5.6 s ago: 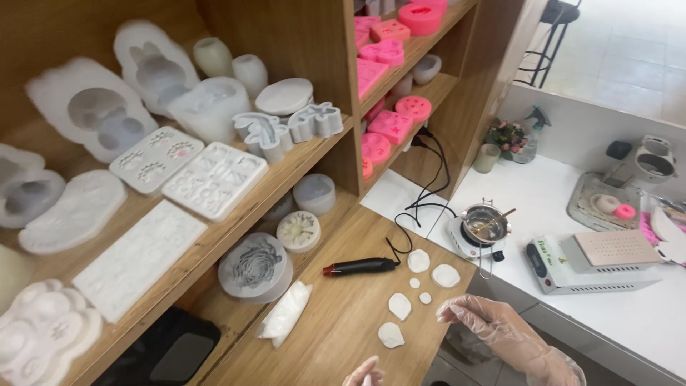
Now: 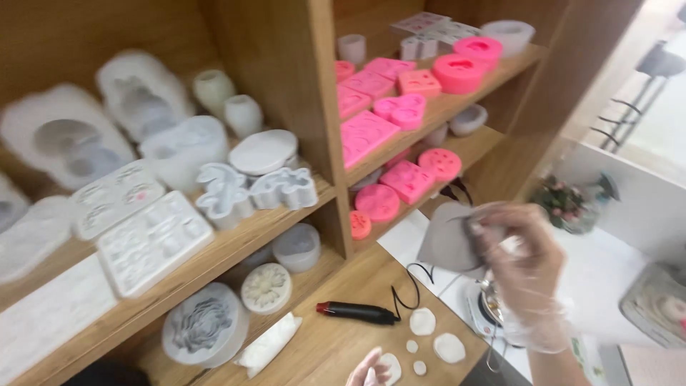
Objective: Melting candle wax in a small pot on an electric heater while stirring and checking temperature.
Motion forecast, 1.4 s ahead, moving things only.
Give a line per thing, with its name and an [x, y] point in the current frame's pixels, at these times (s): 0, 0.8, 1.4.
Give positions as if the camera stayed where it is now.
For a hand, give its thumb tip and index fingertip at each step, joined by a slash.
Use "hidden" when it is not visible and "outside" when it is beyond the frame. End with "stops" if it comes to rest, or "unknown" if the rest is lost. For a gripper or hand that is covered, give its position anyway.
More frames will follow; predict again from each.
gray square silicone mold: [454, 238] [429, 363] outside
right hand: [482, 230]/[491, 225] [455, 376]/[454, 353] outside/[428, 383]

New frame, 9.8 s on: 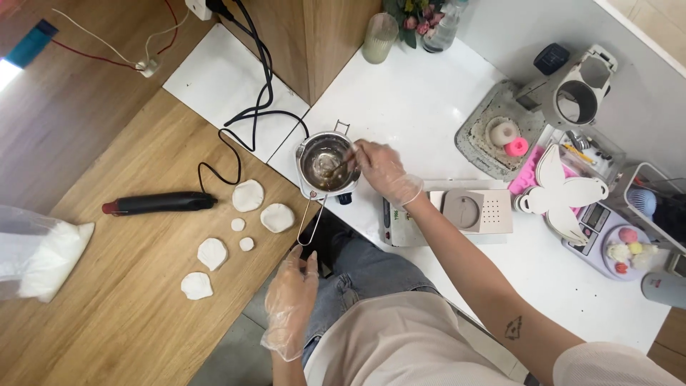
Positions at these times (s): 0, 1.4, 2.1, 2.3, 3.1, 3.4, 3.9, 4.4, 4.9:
gold stirring spoon: [342, 164] [342, 161] [341, 160] [345, 157] [347, 157] [345, 161] [345, 156] [354, 152] [354, 152]
left hand: [313, 257]/[298, 249] [318, 255]/[301, 225] [316, 264]/[299, 247] [315, 259]/[297, 242] [317, 271]/[299, 257] [321, 276]/[306, 261] [325, 280]/[309, 264] stops

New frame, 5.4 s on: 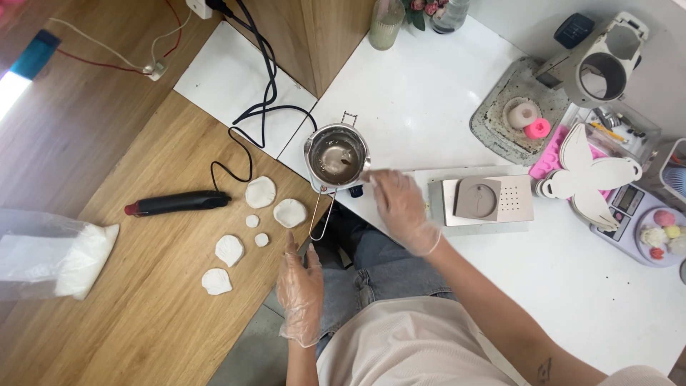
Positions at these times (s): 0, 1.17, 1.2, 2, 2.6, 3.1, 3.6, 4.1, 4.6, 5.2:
gold stirring spoon: [357, 170] [348, 166] [348, 167] [351, 157] [330, 151] [337, 150] [339, 149] [344, 146] stops
left hand: [310, 250]/[286, 232] [329, 210]/[308, 185] [328, 210]/[308, 185] [330, 208]/[312, 196] [335, 210]/[314, 196] [326, 214]/[310, 185] [322, 210]/[310, 183] stops
right hand: [374, 182]/[367, 177] [350, 175]/[356, 171] [350, 175]/[356, 170] [353, 159]/[353, 165] [340, 155]/[334, 145] [341, 139]/[343, 138] [347, 135]/[345, 142] [350, 135]/[351, 140] [347, 140]/[346, 145] [346, 140]/[346, 145]

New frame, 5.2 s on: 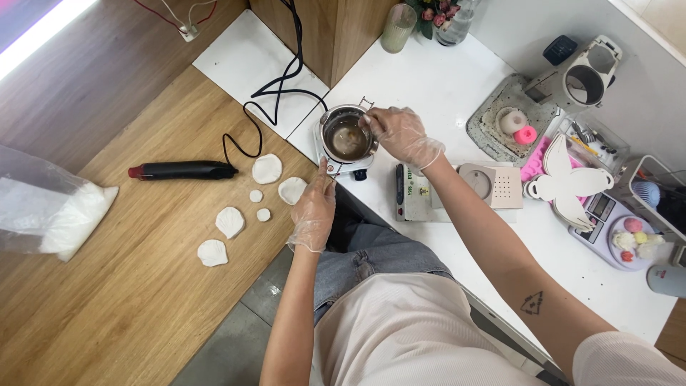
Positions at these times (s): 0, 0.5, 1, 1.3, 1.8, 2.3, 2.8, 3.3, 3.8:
right hand: [368, 117]/[366, 124] [369, 129]/[362, 124] [370, 141]/[352, 130] stops

